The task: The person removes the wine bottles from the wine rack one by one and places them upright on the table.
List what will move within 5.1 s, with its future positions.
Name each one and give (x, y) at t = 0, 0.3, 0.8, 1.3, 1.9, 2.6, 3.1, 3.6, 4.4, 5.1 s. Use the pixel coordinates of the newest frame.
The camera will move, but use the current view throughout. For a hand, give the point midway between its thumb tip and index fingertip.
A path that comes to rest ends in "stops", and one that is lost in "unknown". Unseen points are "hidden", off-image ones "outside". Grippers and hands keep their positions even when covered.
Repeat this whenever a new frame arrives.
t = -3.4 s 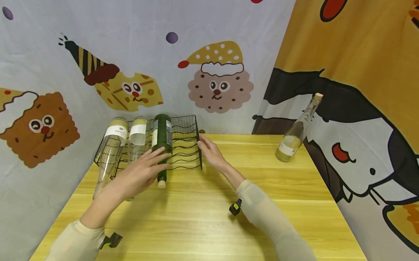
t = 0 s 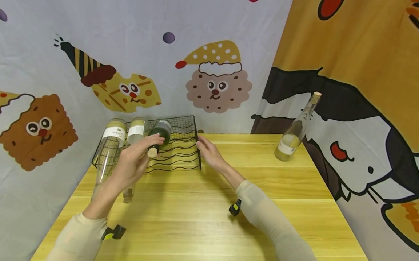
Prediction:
green wine bottle: (160, 135) (158, 133) (156, 133) (152, 134) (160, 149) (177, 171) (185, 182) (189, 184) (192, 187) (192, 187)
left hand: (155, 145) (157, 138) (152, 135) (141, 131) (145, 137) (174, 153) (184, 159) (191, 163) (195, 165) (196, 164)

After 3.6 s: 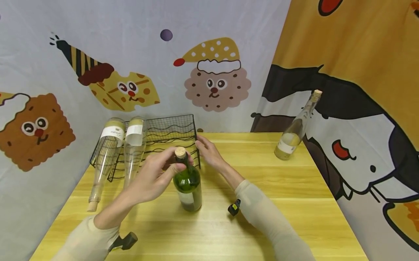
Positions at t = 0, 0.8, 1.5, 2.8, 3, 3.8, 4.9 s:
left hand: (189, 163) (193, 165) (194, 164) (191, 155) (188, 154) (122, 128) (85, 144)

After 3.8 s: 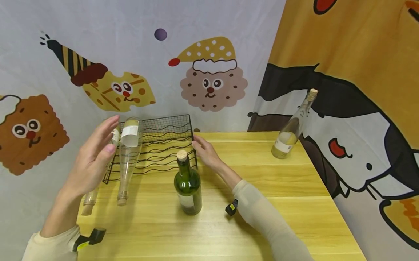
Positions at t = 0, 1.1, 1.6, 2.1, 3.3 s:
left hand: (115, 130) (79, 146) (85, 153) stops

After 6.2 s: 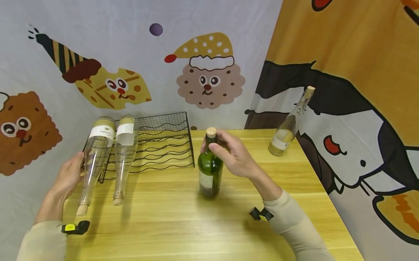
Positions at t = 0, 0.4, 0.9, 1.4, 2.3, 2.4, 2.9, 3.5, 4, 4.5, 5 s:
green wine bottle: (210, 167) (225, 154) (240, 143) (248, 135) (263, 129) (264, 129) (267, 129) stops
right hand: (208, 143) (225, 129) (244, 115) (256, 105) (274, 98) (275, 99) (280, 99) (280, 99) (281, 99) (282, 98) (284, 97)

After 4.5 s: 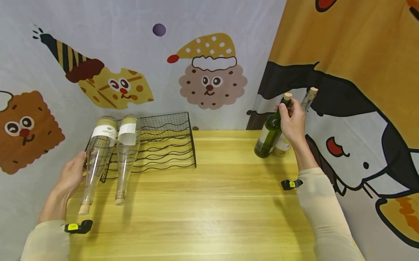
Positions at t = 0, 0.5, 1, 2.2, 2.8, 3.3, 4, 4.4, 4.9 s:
right hand: (284, 99) (286, 98) (291, 94) (235, 113) (205, 130) (197, 132) (192, 134) stops

